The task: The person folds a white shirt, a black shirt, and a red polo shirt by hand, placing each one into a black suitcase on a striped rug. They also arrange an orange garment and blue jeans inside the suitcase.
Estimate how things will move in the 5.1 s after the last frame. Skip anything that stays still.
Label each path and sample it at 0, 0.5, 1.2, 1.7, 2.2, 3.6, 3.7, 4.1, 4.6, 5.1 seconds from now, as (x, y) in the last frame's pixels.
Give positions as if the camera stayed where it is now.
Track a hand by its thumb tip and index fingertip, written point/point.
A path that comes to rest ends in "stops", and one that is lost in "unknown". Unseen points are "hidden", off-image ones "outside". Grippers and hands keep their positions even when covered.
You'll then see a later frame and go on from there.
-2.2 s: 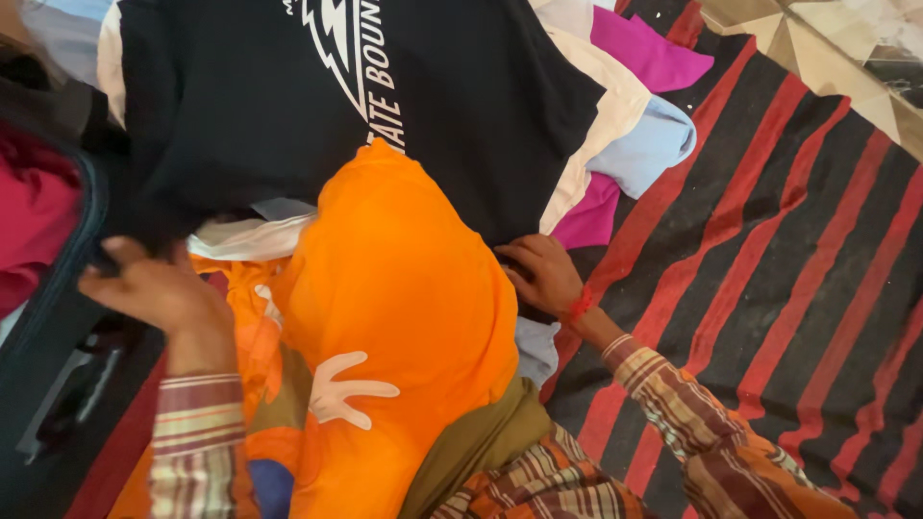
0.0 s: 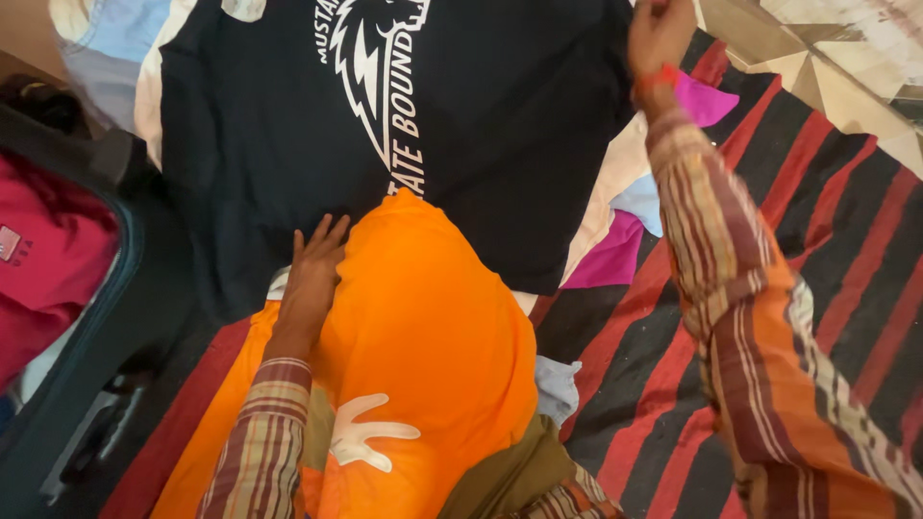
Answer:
black T-shirt with white Mustangs print: (392, 87) (386, 89) (384, 96) (383, 97) (379, 83) (379, 83) (369, 75) (382, 56) (359, 44) (324, 25)
left hand: (333, 276)/(356, 240) (332, 237)/(335, 225) (307, 225)/(307, 222) (307, 224)/(308, 222) (322, 259)/(316, 229) (325, 286)/(307, 273) (317, 290)/(303, 284) (308, 290)/(303, 287) stops
right hand: (644, 3)/(648, 5) (553, 274)/(541, 256) (578, 265)/(565, 236) (550, 319)/(530, 301) (626, 149)/(632, 137) outside outside outside unknown

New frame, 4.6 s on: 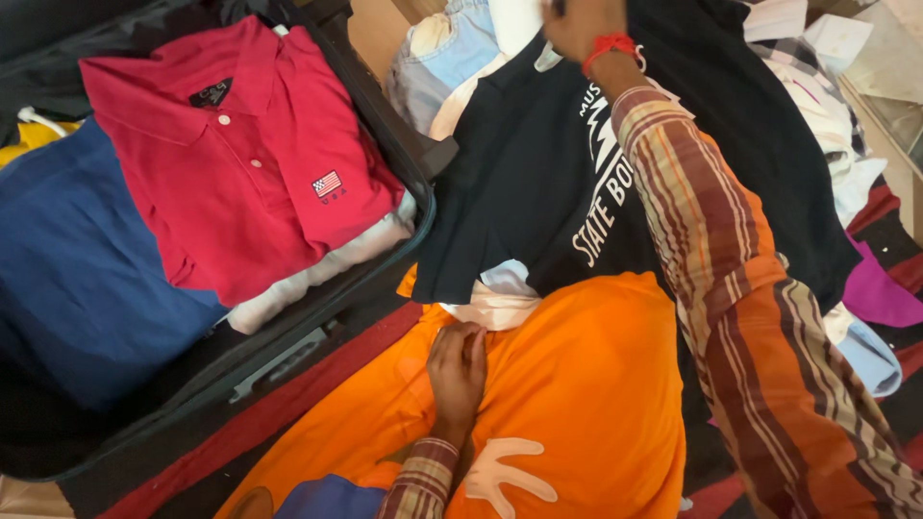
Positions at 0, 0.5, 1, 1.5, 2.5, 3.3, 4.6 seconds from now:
black T-shirt with white Mustangs print: (628, 153) (643, 144) (639, 165) (612, 192) (575, 244) stops
red polo shirt: (254, 164) (254, 164) (254, 164) (254, 164) (272, 169) (293, 159) (316, 277)
left hand: (481, 332)/(476, 329) (483, 333)/(479, 330) (484, 325)/(477, 318) (406, 273)/(403, 276) (291, 291)/(237, 282) (270, 261)/(243, 254) (314, 409)/(297, 365)

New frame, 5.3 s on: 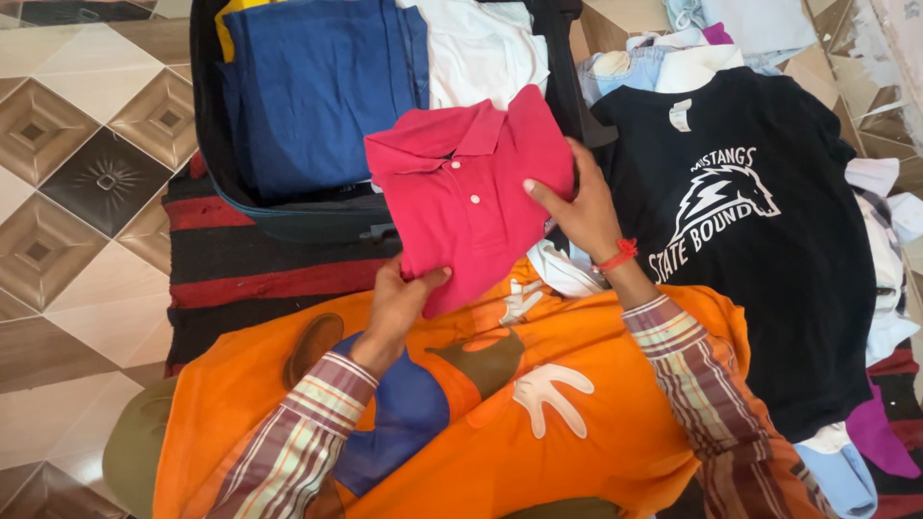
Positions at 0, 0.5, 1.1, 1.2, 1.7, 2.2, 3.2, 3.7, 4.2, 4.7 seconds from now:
red polo shirt: (470, 195) (468, 187) (442, 220) (444, 218) (454, 229) (444, 144) (421, 192) (456, 194) (441, 201) (438, 190)
left hand: (446, 269)/(438, 248) (436, 241)/(372, 200) (439, 227)/(450, 221) (431, 227)/(448, 216) (405, 219)/(434, 205) (237, 177)/(291, 125) (246, 242)/(287, 200) (232, 240)/(274, 190) (262, 241)/(276, 213) (351, 159)/(332, 130)
right hand: (528, 186)/(563, 137) (527, 216)/(537, 186) (464, 275)/(484, 245) (464, 267)/(491, 227) (513, 209)/(517, 207) (662, 134)/(640, 105) (478, 233)/(485, 182) (704, 183)/(706, 177) (692, 191)/(709, 182) (579, 216)/(606, 183)

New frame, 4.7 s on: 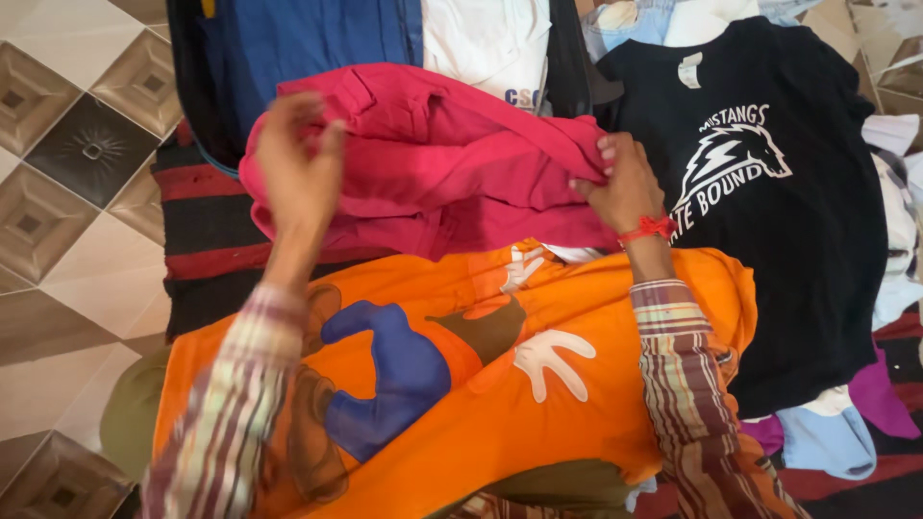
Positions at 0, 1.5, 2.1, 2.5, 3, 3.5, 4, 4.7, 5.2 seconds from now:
red polo shirt: (430, 161) (453, 130) (445, 136) (438, 162) (441, 151) (460, 137) (463, 136) (468, 151) (479, 160)
left hand: (332, 130)/(310, 99) (414, 251)/(410, 235) (403, 241)/(397, 239) (462, 322)/(449, 321) (466, 268)/(445, 226) (345, 218)/(348, 179) (343, 194)/(339, 163) (397, 207)/(404, 203) (472, 301)/(456, 189)
right hand: (576, 187)/(604, 150) (650, 78)/(679, 65) (585, 193)/(593, 182) (527, 250)/(515, 214) (496, 263)/(480, 231) (683, 168)/(682, 149) (699, 128)/(706, 123) (487, 248)/(477, 218) (582, 198)/(534, 164)

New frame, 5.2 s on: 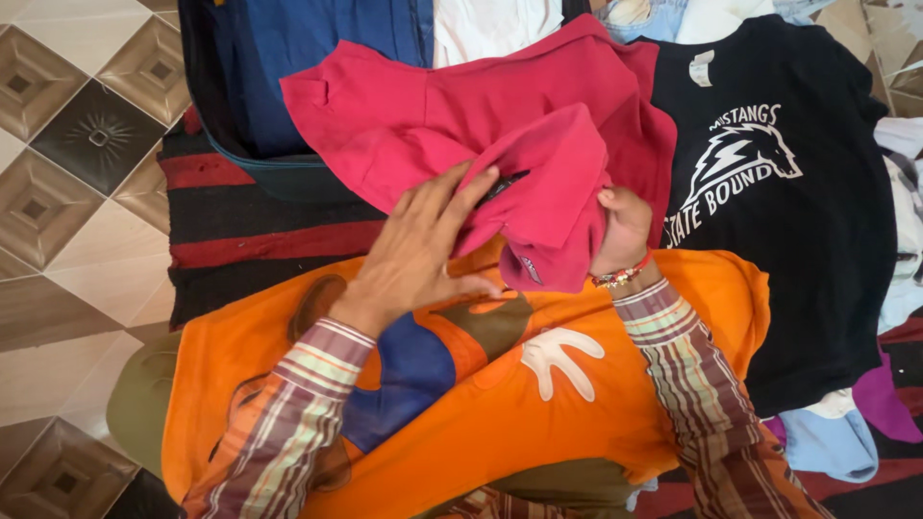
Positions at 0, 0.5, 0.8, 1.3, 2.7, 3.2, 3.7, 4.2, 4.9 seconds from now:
red polo shirt: (505, 151) (525, 186) (528, 187) (529, 171) (538, 188) (541, 192) (545, 194) (531, 199) (536, 191)
left hand: (494, 291)/(485, 178) (473, 249)/(483, 223) (480, 230)/(491, 220) (489, 233)/(486, 218) (474, 211)/(473, 192) (476, 209)/(484, 185) (475, 200)/(482, 174) (457, 212)/(466, 177) (474, 205)/(468, 201)
right hand: (605, 194)/(557, 158) (583, 174)/(553, 162) (540, 180)/(543, 168) (498, 218)/(509, 208) (505, 194)/(498, 195) (500, 206)/(497, 206) (495, 199)/(498, 200) (533, 155)/(527, 157) (479, 242)/(493, 218)

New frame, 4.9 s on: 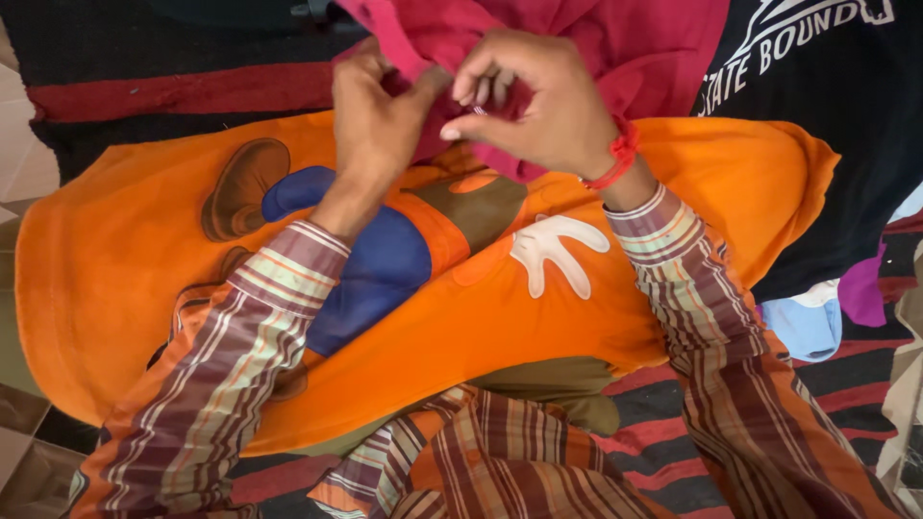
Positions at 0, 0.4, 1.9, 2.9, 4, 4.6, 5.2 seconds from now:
left hand: (442, 75)/(433, 70) (446, 58)/(447, 73) (448, 79)/(446, 69) (433, 61)/(410, 43) (407, 140)/(409, 40) (373, 41)/(362, 13) (418, 132)/outside
right hand: (448, 124)/(469, 90) (463, 82)/(465, 63) (472, 68)/(472, 72) outside (502, 62)/(527, 24) (562, 10)/outside (516, 110)/(510, 46)

